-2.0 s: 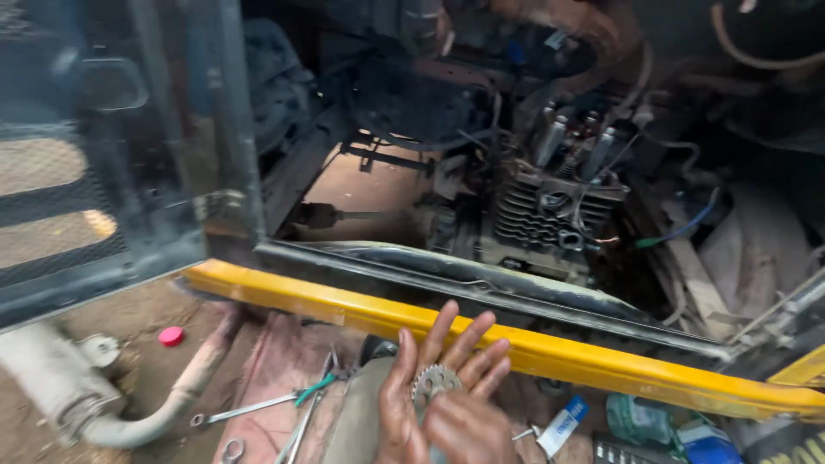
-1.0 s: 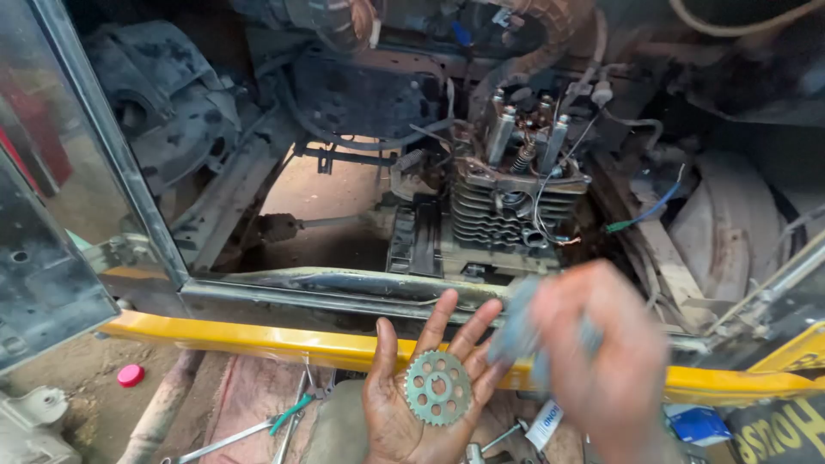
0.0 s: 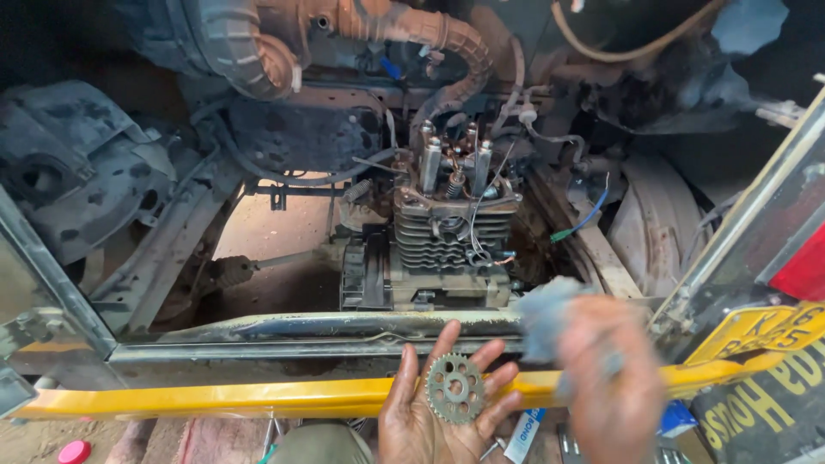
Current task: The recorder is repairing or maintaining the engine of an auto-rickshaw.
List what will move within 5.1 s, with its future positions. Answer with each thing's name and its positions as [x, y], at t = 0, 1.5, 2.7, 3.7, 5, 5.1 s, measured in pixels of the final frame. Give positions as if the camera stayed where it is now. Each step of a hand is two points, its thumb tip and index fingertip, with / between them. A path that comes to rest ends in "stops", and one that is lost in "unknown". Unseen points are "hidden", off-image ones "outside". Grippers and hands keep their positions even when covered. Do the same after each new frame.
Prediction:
metal camshaft sprocket: [455, 388] [447, 397] [478, 356] [560, 139] [562, 156] [572, 168]
left hand: [406, 354]/[458, 324] [424, 341]/[468, 313] [424, 291]/[496, 283] [522, 131]/[510, 105] [533, 135]/[521, 121] [530, 136]/[510, 129]
right hand: [562, 330]/[553, 320] [434, 320]/[450, 329] [477, 407]/[481, 360] [531, 147]/[551, 130] [543, 171]/[547, 157] [554, 178]/[564, 170]

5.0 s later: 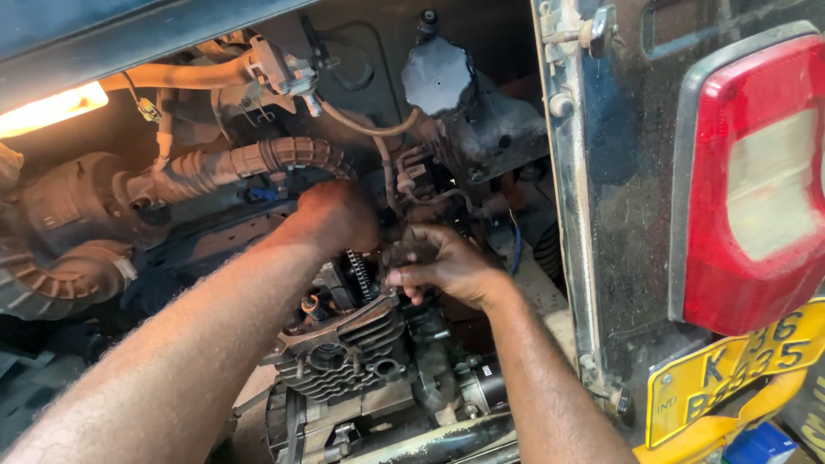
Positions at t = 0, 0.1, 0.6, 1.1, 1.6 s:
metal camshaft sprocket: [412, 250] [420, 265] [450, 217] [419, 220] [426, 236]
timing chain: [360, 273] [363, 269] [371, 275] [384, 266] [393, 269]
left hand: [374, 240]/[362, 225] [376, 239]/[357, 238] [383, 255]/[370, 244] [389, 239]/[383, 231] [397, 240]/[390, 231]
right hand: [395, 279]/[396, 259] [402, 288]/[413, 271] [441, 223]/[437, 220] [418, 239]/[414, 230] [425, 227]/[426, 221]

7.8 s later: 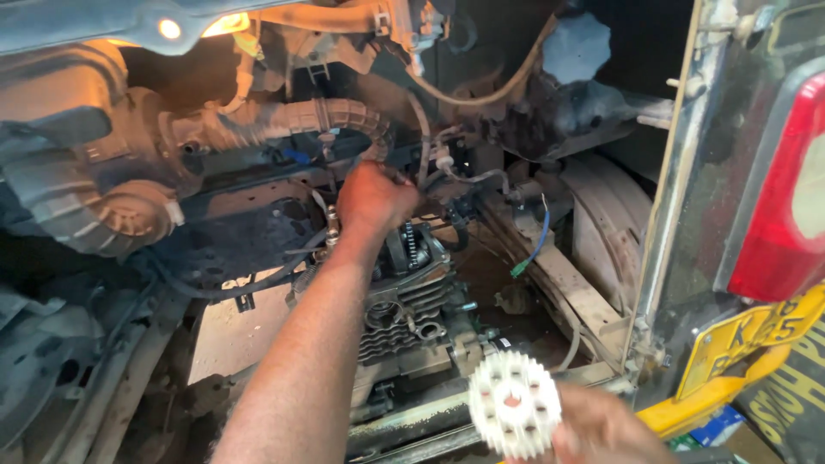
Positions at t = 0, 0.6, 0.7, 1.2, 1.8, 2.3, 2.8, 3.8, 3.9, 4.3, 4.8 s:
metal camshaft sprocket: [513, 403] [448, 192] [445, 192] [448, 193] [436, 210] [429, 229] [439, 221] [439, 215] stops
timing chain: [410, 242] [415, 239] [414, 238] [419, 238] [418, 230] [420, 231] [425, 224] [426, 213] stops
left hand: [405, 196]/[404, 190] [407, 189]/[409, 181] [407, 189]/[411, 183] [412, 187]/[411, 184] [415, 186]/[401, 174] [418, 183]/[406, 175] [434, 194]/[430, 179] [437, 194]/[437, 179] [443, 192]/[437, 182] [448, 192]/[436, 172] [449, 191]/[434, 164]
right hand: [555, 426]/[512, 398] [434, 216]/[452, 192] [434, 218]/[449, 190] [432, 218]/[452, 197] [440, 222]/[434, 219] [428, 244]/[427, 233] [430, 235]/[437, 222] [442, 242]/[439, 223] [437, 244]/[436, 224] [439, 246]/[436, 229] [441, 236]/[438, 226]

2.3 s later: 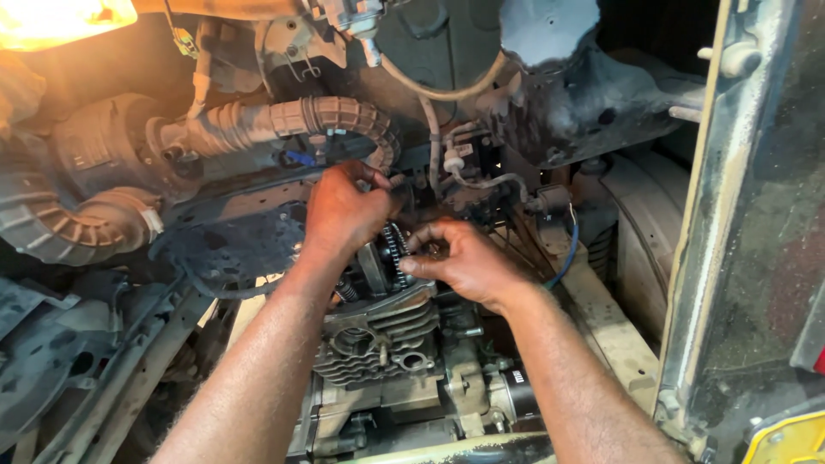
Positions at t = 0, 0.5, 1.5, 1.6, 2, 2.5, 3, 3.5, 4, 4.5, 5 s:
metal camshaft sprocket: [406, 251] [413, 245] [415, 237] [410, 235] [412, 239] [411, 235] [415, 236] [405, 234] stops
timing chain: [393, 254] [400, 246] [402, 233] [397, 231] [401, 236] [399, 232] [403, 236] [395, 231] [388, 237] [398, 241] [397, 247]
left hand: [392, 199]/[381, 189] [410, 212]/[411, 193] [414, 212]/[421, 193] [422, 210]/[422, 195] [427, 210]/[419, 185] [429, 208]/[417, 175] [426, 218]/[424, 179] [414, 217]/[417, 179] [399, 223]/[388, 218] [401, 207]/[391, 211] [406, 230]/[400, 225]
right hand: [400, 270]/[408, 254] [396, 263]/[415, 244] [412, 270]/[419, 245] [406, 273]/[415, 245] [408, 276]/[415, 251] [408, 265]/[418, 248] [410, 278]/[429, 201] [403, 262]/[414, 213] [402, 263]/[411, 234] [421, 248]/[423, 198] [424, 244]/[423, 192]

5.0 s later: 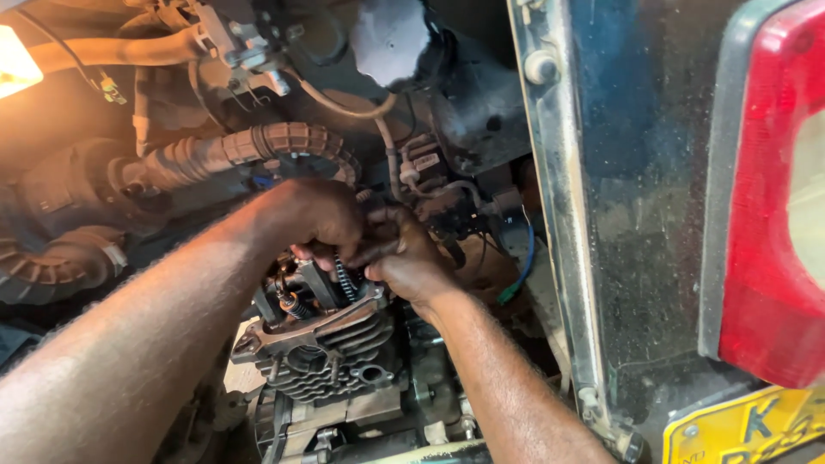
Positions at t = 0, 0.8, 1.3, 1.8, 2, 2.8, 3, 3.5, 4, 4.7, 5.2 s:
metal camshaft sprocket: [355, 264] [350, 254] [356, 254] [364, 255] [367, 252] [392, 270] [388, 273] [386, 275] [380, 279] [373, 273] [372, 271]
timing chain: [344, 277] [343, 255] [348, 252] [356, 254] [357, 252] [387, 270] [381, 275] [376, 277] [370, 280] [363, 274] [362, 270]
left hand: [350, 260]/[347, 254] [357, 293]/[369, 233] [371, 288]/[376, 206] [367, 286]/[378, 206] [373, 283]/[385, 210] [380, 296]/[363, 203] [379, 305]/[357, 221] [322, 254]/[298, 204] [263, 432]/[281, 415] [271, 410]/[278, 407] [283, 419]/[289, 406]
right hand: [371, 271]/[367, 219] [386, 281]/[365, 234] [396, 277]/[381, 235] [369, 304]/[373, 239] [373, 304]/[378, 241] [404, 307]/[392, 249] [395, 308]/[383, 252] [384, 310]/[377, 256] [379, 318]/[372, 254] [375, 312]/[366, 247] [370, 307]/[367, 245]

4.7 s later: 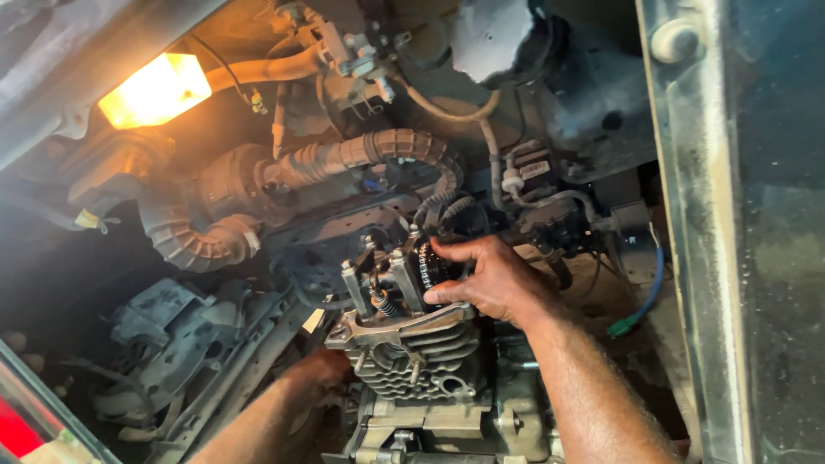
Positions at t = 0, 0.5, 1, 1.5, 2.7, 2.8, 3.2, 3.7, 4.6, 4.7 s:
right hand: [429, 301]/[431, 243] [426, 296]/[433, 241] [427, 303]/[430, 241] [429, 302]/[434, 244] [421, 306]/[436, 250] [420, 307]/[436, 250] [422, 302]/[438, 247] [432, 305]/[446, 252] stops

